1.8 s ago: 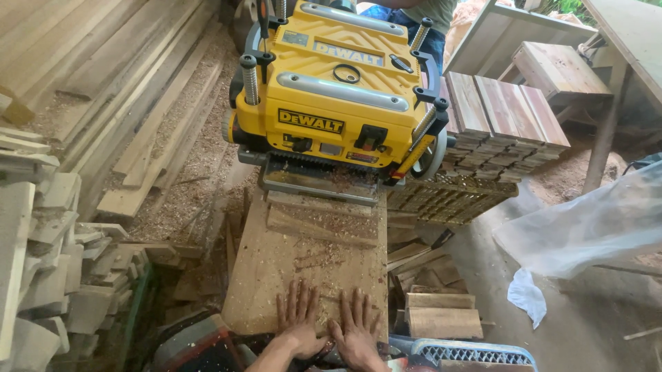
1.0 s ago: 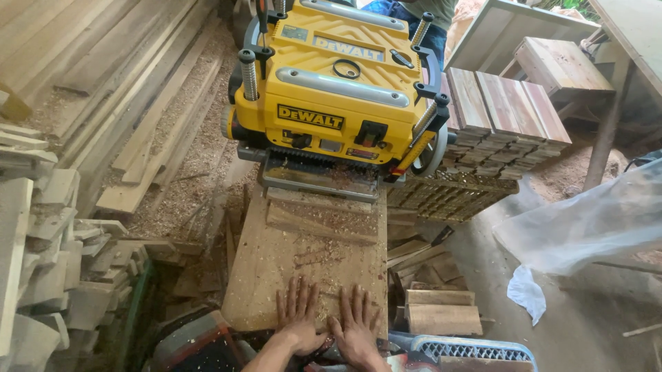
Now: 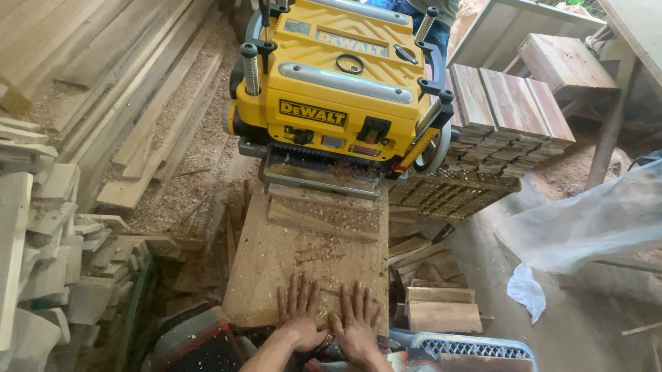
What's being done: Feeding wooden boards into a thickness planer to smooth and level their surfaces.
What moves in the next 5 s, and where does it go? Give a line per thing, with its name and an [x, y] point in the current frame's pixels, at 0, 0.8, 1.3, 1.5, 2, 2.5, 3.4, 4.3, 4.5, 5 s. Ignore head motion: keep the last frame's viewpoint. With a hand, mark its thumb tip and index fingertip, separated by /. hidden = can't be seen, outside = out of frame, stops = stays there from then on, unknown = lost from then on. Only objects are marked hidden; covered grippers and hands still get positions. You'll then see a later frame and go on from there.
left hand: [333, 328]/[317, 281] [332, 326]/[316, 281] [334, 329]/[316, 282] [333, 329]/[316, 281] [334, 327]/[317, 282] [332, 324]/[317, 282] [334, 325]/[317, 281] [333, 327]/[317, 281] [334, 329]/[317, 282] [337, 314]/[327, 259]
right hand: [332, 313]/[344, 284] [332, 312]/[345, 284] [331, 312]/[344, 284] [331, 312]/[344, 284] [331, 312]/[344, 284] [331, 311]/[344, 285] [332, 313]/[345, 284] [332, 312]/[345, 284] [333, 314]/[345, 285] [329, 296]/[347, 267]

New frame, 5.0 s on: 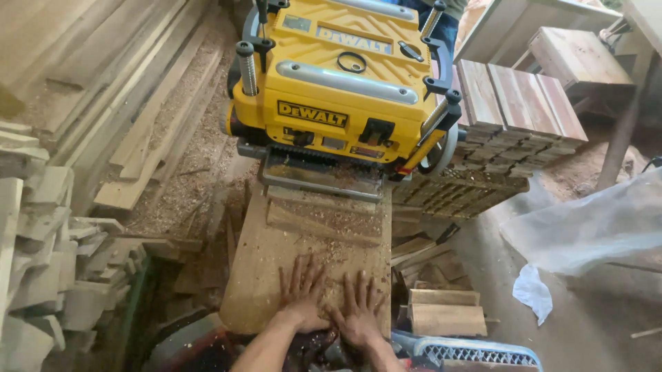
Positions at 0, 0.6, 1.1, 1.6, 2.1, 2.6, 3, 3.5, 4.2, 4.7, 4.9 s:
left hand: [335, 325]/[326, 266] [345, 299]/[328, 244] [311, 209]/[290, 181] [289, 171]/[289, 153] [357, 206]/[367, 176] [282, 195]/[249, 177] [325, 243]/[318, 218] [319, 269]/[307, 232] [349, 248]/[345, 230] [314, 238]/[298, 228] [387, 263]/[364, 235]
right hand: [328, 305]/[347, 274] [334, 271]/[351, 244] [354, 184]/[377, 175] [287, 192]/[285, 170] [375, 222]/[389, 196] [312, 218]/[341, 210] [332, 263]/[334, 243] [363, 270]/[370, 247] [323, 253]/[330, 249] [411, 283]/[409, 295] [476, 336]/[488, 322]

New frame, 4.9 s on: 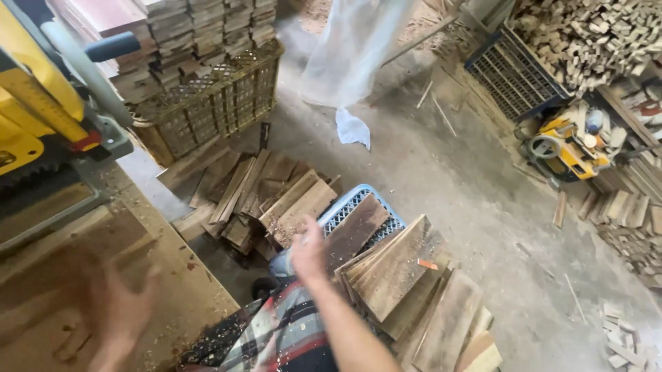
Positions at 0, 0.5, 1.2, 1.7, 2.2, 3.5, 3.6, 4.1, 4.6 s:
short wooden board with dark streak: [391, 269] [398, 257] [411, 262] [435, 248] [423, 275] [117, 293] [101, 297] [86, 282] [85, 281]
left hand: [160, 262]/[114, 253] [383, 282]/[362, 256] [415, 286]/[379, 268] [442, 271]/[419, 254] [412, 281]/[407, 280] outside/[99, 339] outside/[83, 353] [79, 362]/[76, 346] [76, 362]/[74, 345]
right hand: [299, 236]/[303, 215] [385, 285]/[378, 289] [399, 293]/[400, 309] [433, 295]/[428, 280] [421, 303]/[413, 291] [2, 211]/outside outside outside outside

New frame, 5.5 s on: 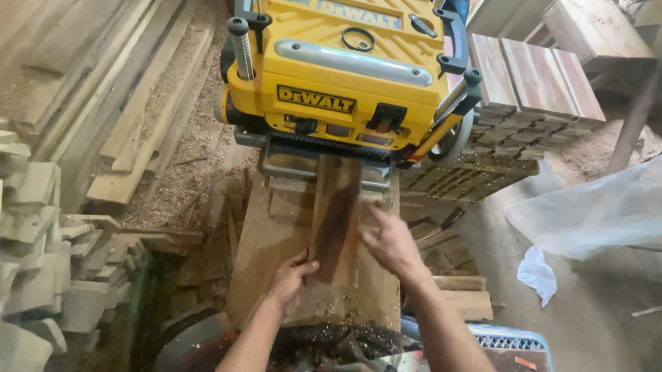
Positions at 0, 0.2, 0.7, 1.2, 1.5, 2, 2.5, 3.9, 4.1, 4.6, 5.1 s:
short wooden board with dark streak: [336, 220] [335, 215] [336, 211] [333, 209] [332, 202] [335, 198] [335, 198] [335, 198] [335, 198] [331, 206] [336, 209]
left hand: [317, 263]/[308, 251] [316, 255]/[314, 240] [335, 275]/[306, 226] [326, 252]/[310, 232] [382, 242]/[369, 199] [411, 213]/[393, 173] [407, 214]/[393, 174] [404, 215]/[392, 171] [401, 213]/[391, 173] [321, 257]/[297, 226] [328, 273]/[316, 235]
right hand: [359, 229]/[364, 201] [334, 286]/[341, 237] [338, 273]/[347, 241] [352, 266]/[355, 242] [442, 184]/[449, 171] [466, 111]/[457, 120] [434, 153]/[439, 150] [461, 178]/[448, 147] [451, 189]/[457, 152] [325, 268]/[328, 246] [344, 273]/[350, 249]

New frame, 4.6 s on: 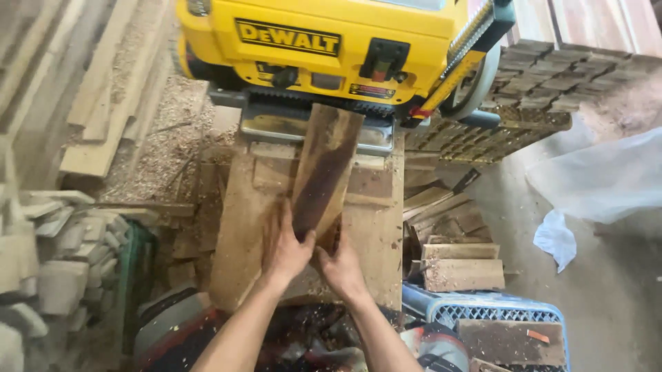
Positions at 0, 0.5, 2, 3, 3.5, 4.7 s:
short wooden board with dark streak: [325, 174] [329, 177] [333, 160] [333, 160] [333, 160] [328, 148]
grey planer handwheel with black crank handle: [471, 85] [471, 85] [481, 74] [483, 67] [479, 68] [467, 78]
left hand: [313, 232]/[284, 198] [319, 252]/[304, 209] [405, 184]/[392, 139] [397, 171]/[399, 132] [393, 170]/[397, 131] [311, 207]/[314, 174]
right hand: [314, 247]/[320, 221] [336, 253]/[343, 225] [470, 138]/[492, 110] [538, 36]/[530, 18] [524, 81]/[526, 80] [333, 204]/[339, 187]

